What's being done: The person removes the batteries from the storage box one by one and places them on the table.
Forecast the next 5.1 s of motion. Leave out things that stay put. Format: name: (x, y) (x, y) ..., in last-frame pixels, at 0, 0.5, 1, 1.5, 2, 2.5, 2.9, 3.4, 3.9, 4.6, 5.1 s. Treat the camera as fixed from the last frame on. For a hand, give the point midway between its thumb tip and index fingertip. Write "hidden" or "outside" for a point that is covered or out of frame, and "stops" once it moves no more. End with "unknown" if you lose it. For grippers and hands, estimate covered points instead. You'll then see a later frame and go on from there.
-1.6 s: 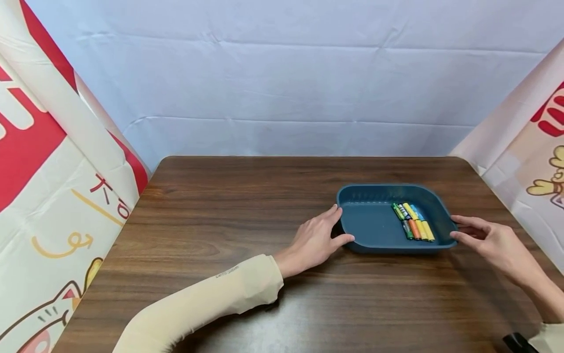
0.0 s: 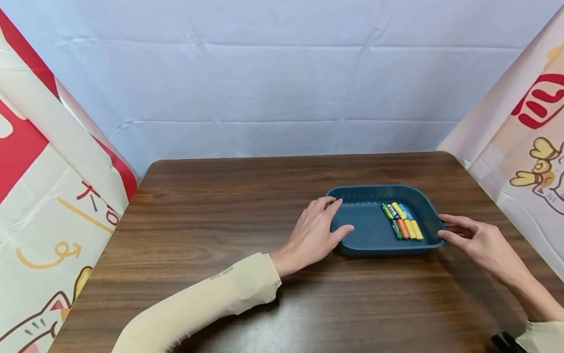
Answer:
left hand: (354, 213) (383, 203) (396, 196) (396, 200) (396, 205) (396, 207) (397, 208) (396, 215) (397, 214) (393, 218) (397, 220)

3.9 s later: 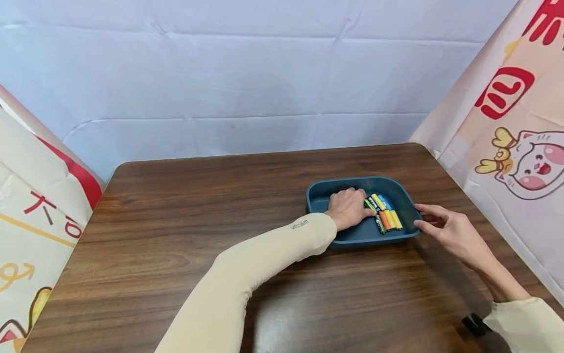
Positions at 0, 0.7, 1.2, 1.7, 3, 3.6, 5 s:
light green battery: (368, 205) (364, 203) (366, 203) (367, 204) (363, 203) (355, 194) (278, 206)
left hand: (376, 207) (371, 211) (376, 212) (375, 213) (373, 205) (365, 195) (288, 208)

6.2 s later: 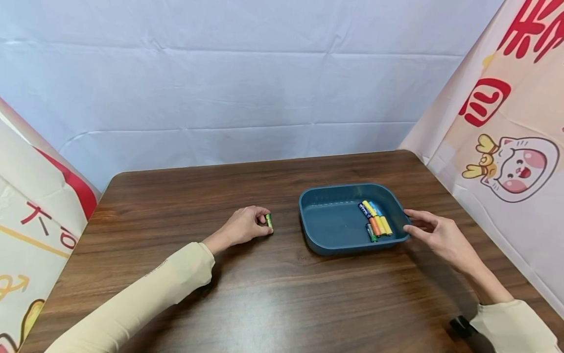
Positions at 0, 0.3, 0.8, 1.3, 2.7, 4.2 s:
left hand: (278, 223) (278, 222) (278, 222) (277, 222) (325, 206) (378, 225)

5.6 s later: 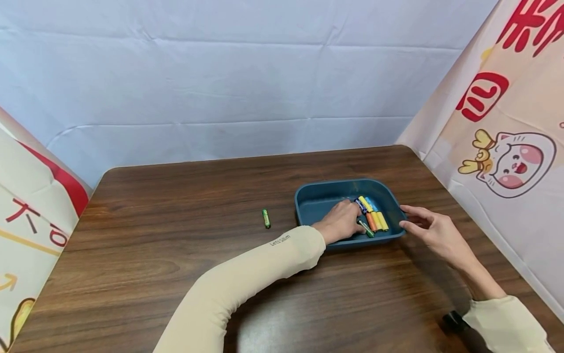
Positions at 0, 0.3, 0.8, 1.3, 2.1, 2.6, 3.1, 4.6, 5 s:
dark green battery: (366, 227) (367, 229) (365, 225) (363, 223) (361, 210) (320, 189) (269, 200) (258, 219) (259, 219)
left hand: (369, 227) (367, 228) (375, 230) (373, 230) (369, 211) (328, 190) (278, 200) (267, 220) (267, 219)

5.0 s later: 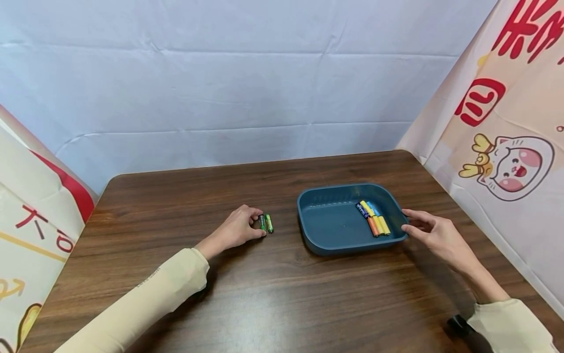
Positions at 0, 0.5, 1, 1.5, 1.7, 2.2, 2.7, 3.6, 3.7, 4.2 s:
left hand: (270, 224) (270, 224) (279, 206) (329, 199) (342, 199) (360, 200) (366, 202) (367, 212) (369, 213) (372, 216)

